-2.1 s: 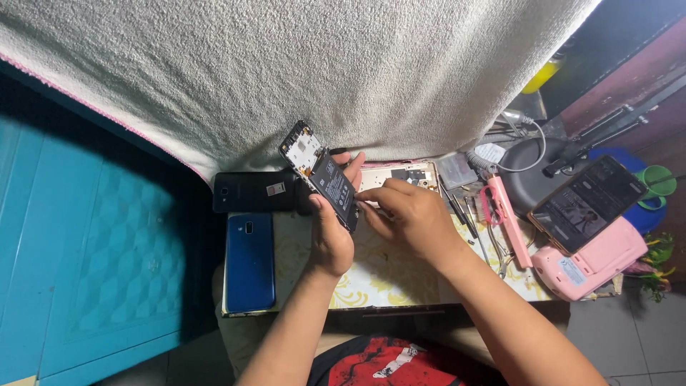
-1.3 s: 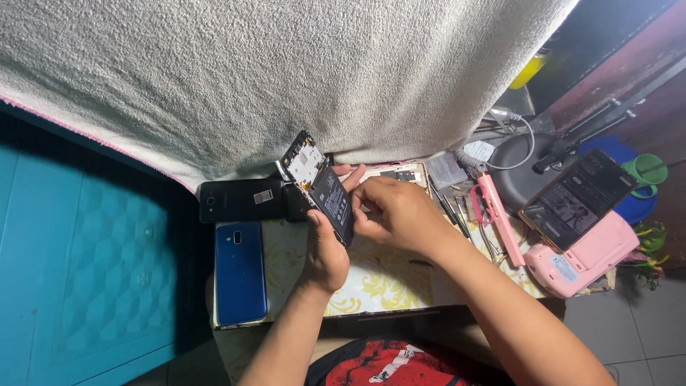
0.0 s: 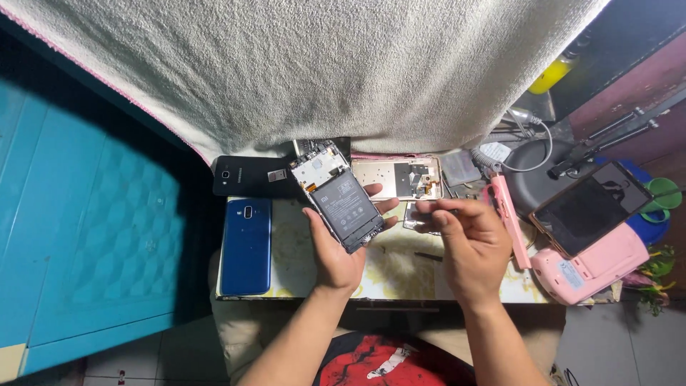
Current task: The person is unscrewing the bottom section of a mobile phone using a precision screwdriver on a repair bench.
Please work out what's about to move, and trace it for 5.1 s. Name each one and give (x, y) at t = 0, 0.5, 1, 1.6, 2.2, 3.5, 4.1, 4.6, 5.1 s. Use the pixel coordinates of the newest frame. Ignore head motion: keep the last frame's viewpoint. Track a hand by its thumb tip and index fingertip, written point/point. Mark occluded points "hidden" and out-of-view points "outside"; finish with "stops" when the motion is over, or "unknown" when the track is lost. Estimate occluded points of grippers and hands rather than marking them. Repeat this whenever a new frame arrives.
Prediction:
small precision screwdriver: (416, 222) (397, 219) (395, 219) (387, 222) (379, 225) (378, 220) (387, 218) (384, 216) (391, 220)
left hand: (304, 211)/(349, 183) (315, 210)/(357, 190) (317, 211)/(359, 190) (314, 212)/(355, 188) (323, 210)/(365, 197) (312, 207)/(363, 186) (313, 208)/(354, 186) (315, 210)/(359, 188) (309, 212)/(348, 187)
right hand: (441, 212)/(442, 203) (414, 216)/(431, 211) (412, 216)/(429, 211) (399, 221)/(394, 219) (383, 227)/(385, 231) (391, 222)/(389, 222) (392, 217)/(405, 189) (394, 224)/(397, 195) (538, 313)/(500, 289)

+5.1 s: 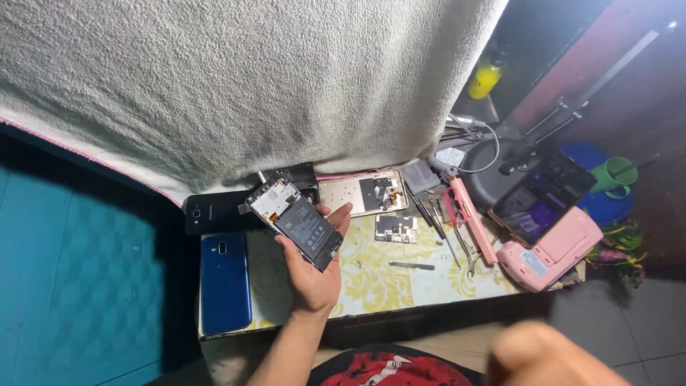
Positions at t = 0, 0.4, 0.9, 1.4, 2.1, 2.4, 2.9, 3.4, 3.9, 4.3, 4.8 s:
opened phone with exposed battery: (295, 222) (291, 221) (297, 220) (298, 219) (299, 219) (300, 220) (300, 220) (300, 219) (299, 217) (305, 214) (307, 213)
small precision screwdriver: (354, 234) (360, 236) (368, 240) (352, 231) stops
left hand: (276, 238)/(312, 208) (273, 237)/(307, 207) (273, 236)/(312, 205) (279, 236)/(313, 207) (277, 236)/(315, 206) (278, 236)/(315, 206) (278, 235)/(314, 205) (284, 238)/(322, 210) (280, 232)/(323, 205) (286, 229)/(336, 205) (287, 229)/(336, 206)
right hand: (470, 302)/(438, 286) (435, 299)/(411, 269) (376, 236)/(366, 214) (362, 228)/(360, 216) (372, 226)/(360, 210) (371, 230)/(373, 211) (364, 231)/(367, 212) (361, 234)/(357, 215) (365, 240)/(358, 212) (364, 236)/(366, 212) (366, 239)/(361, 220)

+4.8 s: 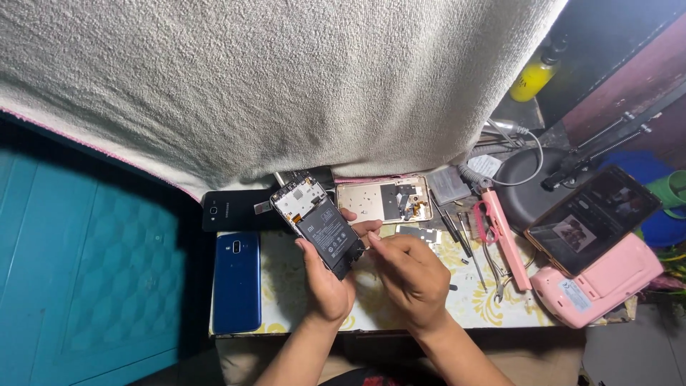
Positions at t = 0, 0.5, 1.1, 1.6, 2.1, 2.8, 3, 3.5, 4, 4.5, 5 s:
left hand: (296, 242)/(351, 219) (295, 242)/(347, 218) (293, 242)/(333, 212) stops
right hand: (380, 259)/(375, 239) (375, 257)/(368, 235) (379, 247)/(379, 233) (375, 249)/(378, 234) (366, 253)/(368, 233) (377, 247)/(377, 228) (383, 246)/(380, 216) (383, 246)/(385, 220) (383, 246)/(384, 221) (380, 247)/(382, 220) (384, 244)/(390, 221)

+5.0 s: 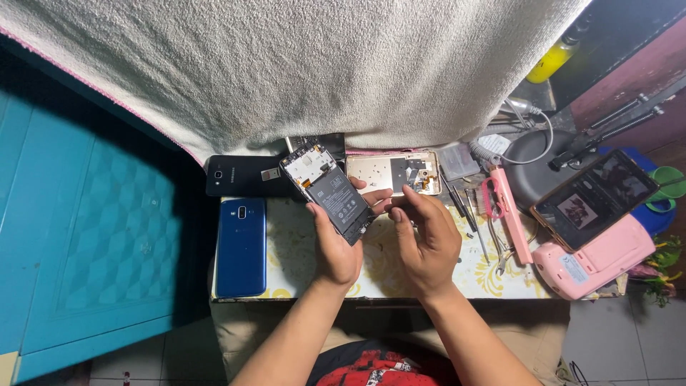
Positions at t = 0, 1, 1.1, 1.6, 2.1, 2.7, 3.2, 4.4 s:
opened phone with exposed battery: (328, 192) (328, 193) (327, 193) (343, 194) (430, 200) (294, 197) (297, 199) (294, 206)
small precision screwdriver: (385, 211) (384, 212) (392, 222) (386, 201) (372, 180) (354, 155) (419, 175) hidden
left hand: (307, 205)/(346, 179) (307, 206)/(345, 179) (307, 206)/(344, 179) (325, 229)/(365, 179) (431, 245)/(435, 186) (285, 217)/(315, 185) (275, 216)/(310, 181) (276, 225)/(298, 188)
right hand: (400, 211)/(408, 188) (399, 211)/(405, 193) (409, 213)/(416, 194) (405, 209)/(387, 194) (398, 187)/(380, 173) (376, 163)/(359, 153) (417, 173)/(425, 145) (375, 183)/(360, 169)

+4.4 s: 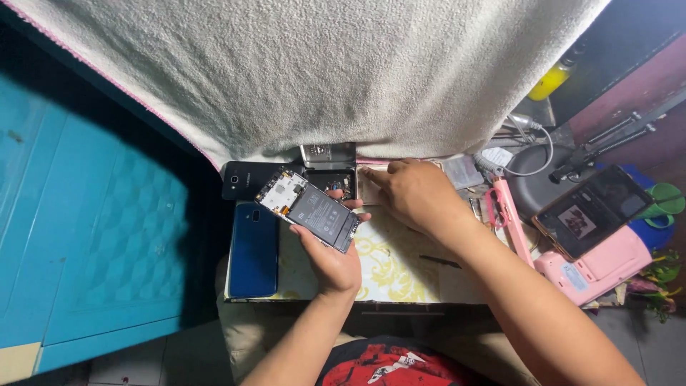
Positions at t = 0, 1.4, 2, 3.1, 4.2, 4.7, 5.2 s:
opened phone with exposed battery: (309, 210) (310, 209) (329, 205) (336, 203) (339, 203) (348, 199) (347, 199)
small precision screwdriver: hidden hidden (403, 207) (390, 219) (384, 225) stops
left hand: (292, 228)/(313, 193) (292, 225)/(313, 192) (300, 220)/(339, 188) (312, 215)/(347, 189) (322, 215)/(361, 195) (361, 211)/(376, 198) (357, 210)/(359, 195)
right hand: (385, 191)/(371, 177) (394, 186)/(386, 177) (421, 204)/(445, 192) (400, 216)/(415, 209) (398, 217)/(398, 223) (390, 218)/(389, 235) (398, 231)/(390, 221)

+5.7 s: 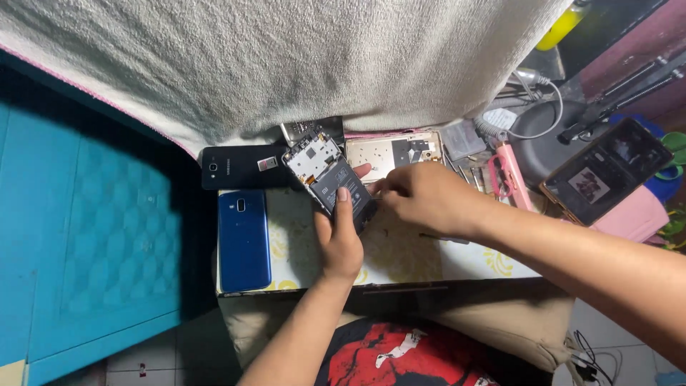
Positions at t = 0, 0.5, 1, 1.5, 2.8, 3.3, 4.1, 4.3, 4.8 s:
opened phone with exposed battery: (330, 179) (325, 180) (329, 179) (330, 178) (321, 202) (320, 199) (312, 193) stops
small precision screwdriver: (379, 202) (380, 202) (379, 199) hidden (369, 196) (364, 197) (365, 183) (370, 182) (380, 182)
left hand: (345, 185)/(349, 169) (344, 190)/(351, 168) (349, 190)/(352, 171) (346, 185)/(338, 172) (340, 198)/(343, 168) (339, 190)/(349, 171) (322, 191)/(332, 165) (327, 193)/(331, 164) (320, 194)/(331, 161)
right hand: (381, 195)/(379, 192) (392, 187)/(390, 198) (381, 190)/(383, 213) (379, 205)/(382, 197) (383, 196)/(376, 211) (376, 195)/(368, 205) (374, 195)/(379, 183) (375, 182)/(369, 173) (392, 183)/(392, 161)

